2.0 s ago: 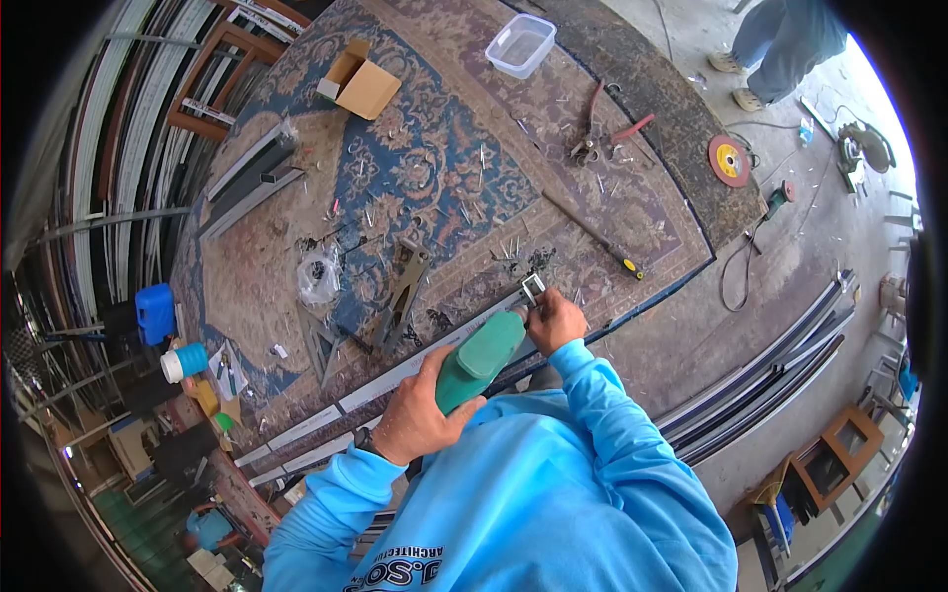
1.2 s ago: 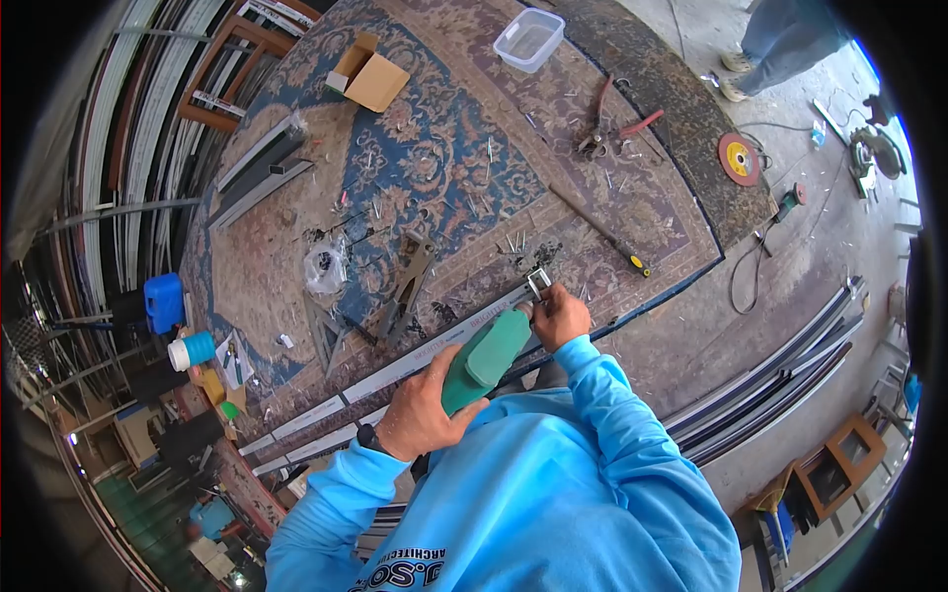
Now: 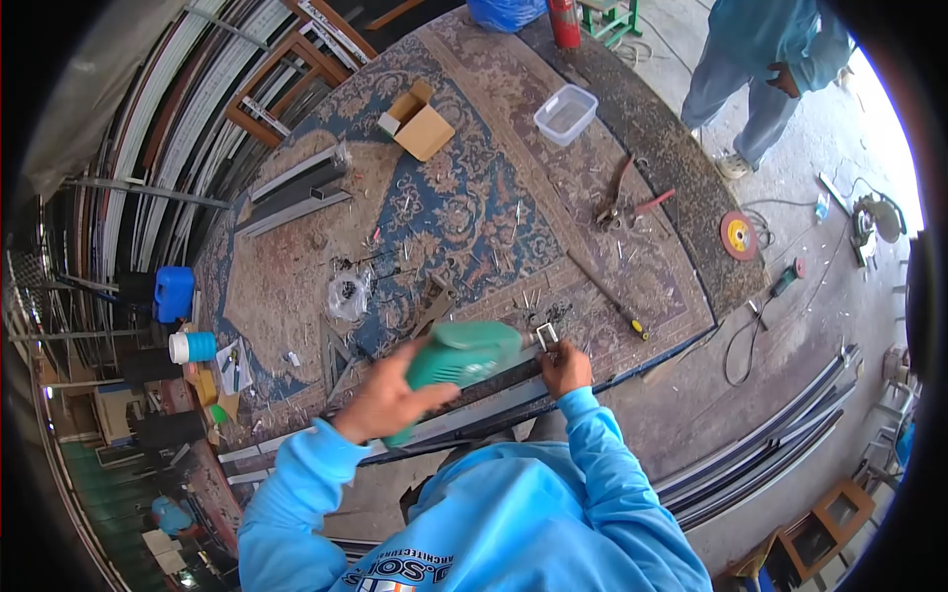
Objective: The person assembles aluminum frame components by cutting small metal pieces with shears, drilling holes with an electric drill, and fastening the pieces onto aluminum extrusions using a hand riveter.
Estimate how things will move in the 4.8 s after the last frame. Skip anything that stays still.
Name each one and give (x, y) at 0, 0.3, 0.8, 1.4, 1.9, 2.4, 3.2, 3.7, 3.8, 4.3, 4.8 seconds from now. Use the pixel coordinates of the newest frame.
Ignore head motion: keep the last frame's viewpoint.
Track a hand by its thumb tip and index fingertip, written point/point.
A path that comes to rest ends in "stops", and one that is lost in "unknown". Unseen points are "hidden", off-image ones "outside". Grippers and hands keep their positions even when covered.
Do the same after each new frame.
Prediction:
green electric drill: (462, 360) (519, 257) (531, 225) stops
metal hand riveter: (430, 308) (430, 308) (421, 318) (274, 365) (330, 426) (376, 412) (517, 369) (515, 380) (511, 392) (513, 388) (475, 407)
left hand: (453, 395)/(447, 333) (526, 321)/(493, 239) (423, 339)/(409, 331) (274, 387)/(271, 377) (320, 437)/(318, 424) (356, 428)/(361, 407) (523, 383)/(503, 365) (519, 426)/(489, 389) (524, 457)/(509, 425) (528, 444)/(522, 433) (444, 494)/(449, 469)
right hand: (540, 356)/(552, 349) (569, 376)/(577, 360) (574, 401)/(577, 407) (378, 354)/(377, 347) (374, 346)/(369, 339) (316, 377)/(315, 366) (541, 387)/(537, 381) (540, 344)/(513, 359) (540, 346)/(513, 365) (535, 343)/(509, 354) (481, 376)/(465, 370)

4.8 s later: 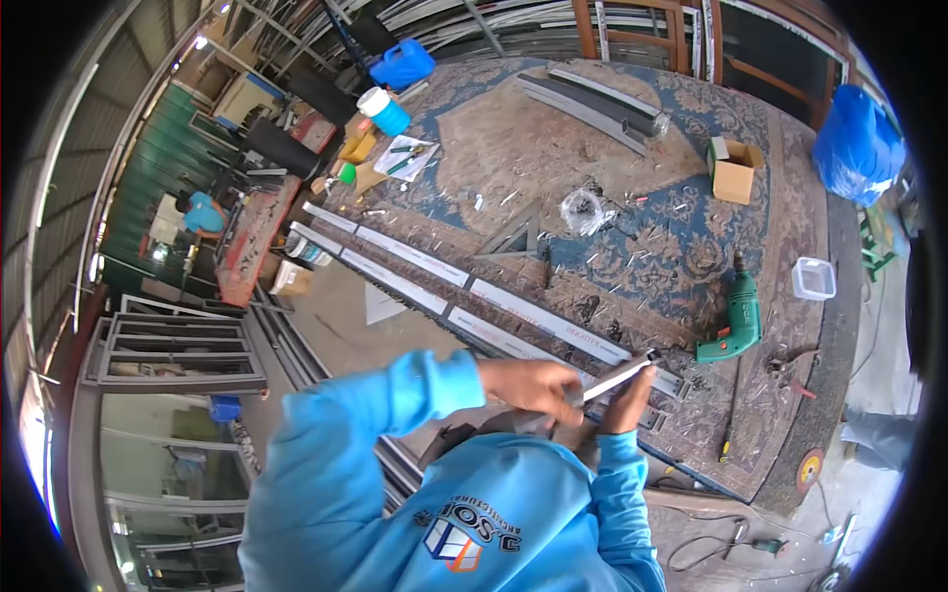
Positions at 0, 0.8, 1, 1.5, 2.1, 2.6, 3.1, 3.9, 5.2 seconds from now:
metal hand riveter: (607, 382) (460, 234) (446, 245) stops
green-handled metal shears: (407, 155) (407, 155) (407, 155) (407, 155) (407, 155) (407, 155) (407, 155) (401, 197) (429, 213)
small aluminum piece: hidden hidden hidden (456, 271) hidden hidden hidden (435, 181) (437, 184)
left hand: (578, 421)/(581, 406) (423, 238)/(424, 224) (408, 249)/(409, 239) (451, 285)/(454, 282) (531, 305)/(538, 298) (459, 243)/(459, 239) (398, 177)/(395, 156) (381, 206)/(395, 199) (415, 219)/(419, 211)
right hand: (650, 368)/(633, 353) (469, 213)/(481, 211) (479, 207)/(492, 205) (452, 272)/(467, 269) (635, 382)/(637, 378) (547, 289)/(551, 287) (504, 275)/(512, 275) (433, 179)/(446, 178) (436, 179)/(445, 181)

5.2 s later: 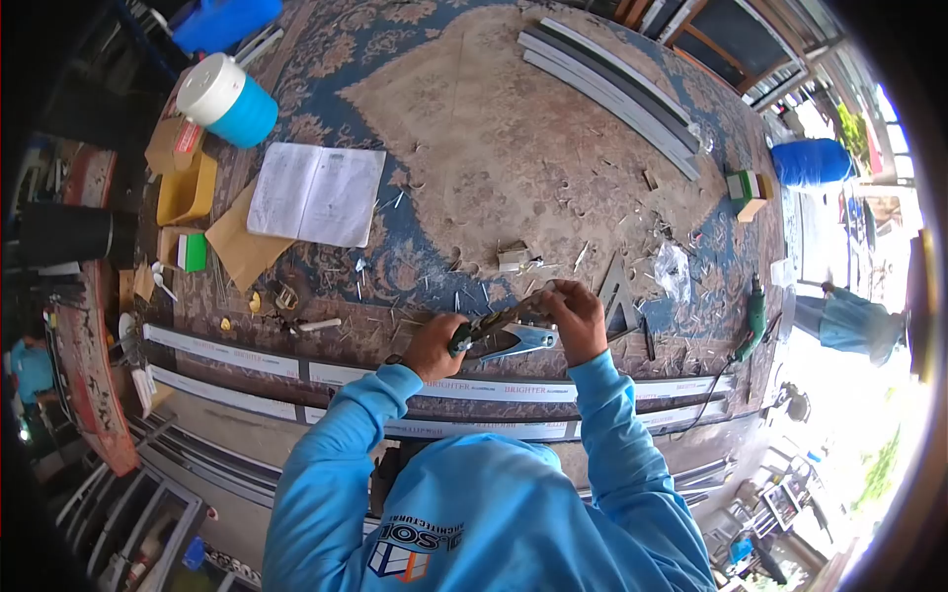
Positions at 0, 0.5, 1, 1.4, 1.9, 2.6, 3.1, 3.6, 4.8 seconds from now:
green-handled metal shears: (489, 324) (407, 305) (412, 298) (416, 289) (417, 300) (422, 306) (436, 309) (432, 310) (432, 294)
small aluminum piece: (542, 297) (433, 266) (442, 260) (432, 270) hidden hidden hidden hidden hidden
small aluminum piece: hidden hidden hidden hidden hidden (506, 271) (472, 270) (464, 269) (461, 260)
left hand: (467, 343)/(467, 326) (396, 336)/(386, 306) (403, 330)/(389, 301) (408, 311)/(395, 304) (412, 346)/(401, 307) (413, 349)/(404, 313) (428, 355)/(421, 313) (424, 354)/(412, 305) (421, 318)/(415, 290)
right hand: (548, 293)/(548, 285) (435, 263)/(438, 254) (444, 259)/(445, 252) (433, 282)/(438, 269) (502, 264)/(522, 253) (484, 281)/(503, 262) (487, 269)/(484, 272) (467, 273)/(469, 252) (474, 249)/(478, 244)

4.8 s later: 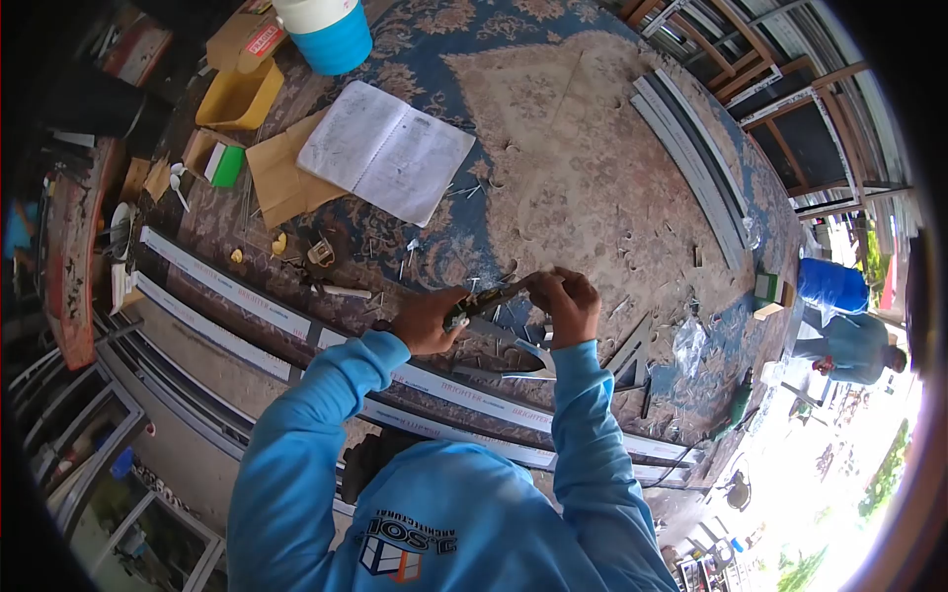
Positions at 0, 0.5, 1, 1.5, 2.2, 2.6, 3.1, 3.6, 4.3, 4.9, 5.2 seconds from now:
green-handled metal shears: (483, 302) (486, 306) (495, 304) (462, 296) (485, 312) (494, 311) (494, 316) (472, 293) (503, 302) (493, 293) (495, 276)
small aluminum piece: hidden hidden hidden hidden (571, 279) (548, 278) (542, 281) (572, 286) (581, 277) (555, 271) (558, 256)
left hand: (464, 322)/(468, 293) (467, 328)/(472, 298) (471, 324)/(474, 300) (452, 340)/(453, 295) (474, 352)/(483, 308) (476, 358)/(482, 309) (484, 364)/(486, 321) (459, 343)/(464, 300) (479, 344)/(493, 298) (473, 332)/(477, 283) (471, 303)/(478, 276)
right hand: (548, 276)/(550, 271) (543, 285)/(542, 283) (540, 297)/(535, 297) (571, 296)/(576, 288) (574, 282)/(576, 270) (558, 280)/(560, 281) (555, 284)/(558, 287) (571, 291)/(569, 280) (583, 280)/(584, 269) (555, 270)/(558, 262) (559, 256)/(562, 250)

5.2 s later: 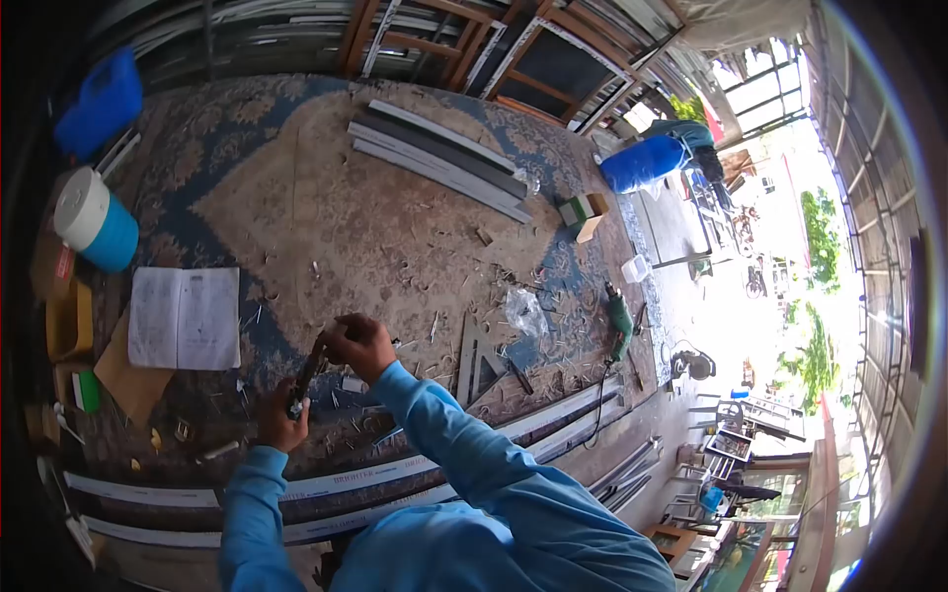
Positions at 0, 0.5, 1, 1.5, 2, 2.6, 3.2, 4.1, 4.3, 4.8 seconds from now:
green-handled metal shears: (308, 373) (316, 382) (319, 382) (310, 378) (294, 414) (319, 403) (327, 402) (320, 395) (321, 391) (319, 380)
small aluminum piece: (335, 329) (328, 345) (339, 346) (362, 353) hidden hidden hidden hidden hidden hidden
small aluminum piece: hidden hidden hidden hidden (396, 342) (369, 336) (341, 360) (340, 347) (339, 345) (333, 342)
left hand: (304, 405)/(296, 381) (308, 413)/(296, 383) (314, 423)/(299, 382) (311, 401)/(299, 384) (315, 453)/(299, 425) (328, 443)/(315, 408) (327, 446)/(313, 415) (314, 440)/(300, 399) (308, 434)/(297, 395) (307, 413)/(300, 389)
right hand: (332, 330)/(337, 321) (328, 344)/(330, 341) (336, 344)/(340, 344) (358, 350)/(358, 344) (394, 344)/(396, 333) (372, 339)/(374, 327) (353, 360)/(353, 352) (339, 347)/(346, 334) (336, 348)/(342, 335) (337, 339)/(341, 330)

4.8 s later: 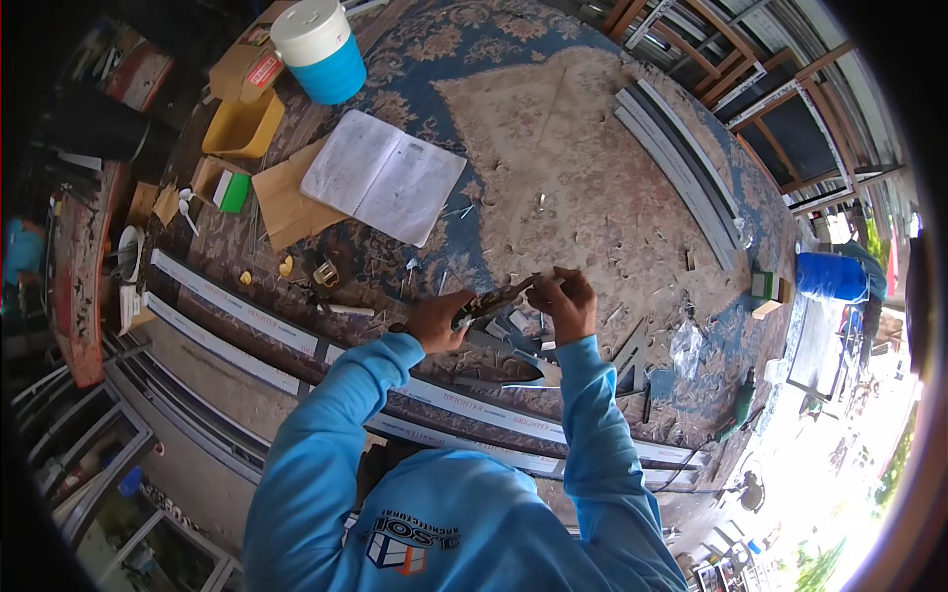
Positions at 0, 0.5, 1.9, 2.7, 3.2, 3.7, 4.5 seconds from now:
green-handled metal shears: (492, 302) (490, 309) (500, 255) (470, 262) stops
small aluminum piece: (539, 278) (536, 290) hidden (569, 348) (609, 477) (656, 513) (681, 498)
left hand: (467, 325)/(476, 301) (464, 335)/(471, 302) (466, 286)/(480, 243) (533, 332)/(544, 299) (613, 462)/(625, 446) (706, 493)/(710, 484) (691, 483)/(689, 477)
right hand: (547, 278)/(551, 272) (531, 292)/(537, 286) (331, 546)/(284, 511) (559, 341)/(570, 332) (609, 477)/(615, 469) (655, 516)/(657, 509) (683, 500)/(679, 494)

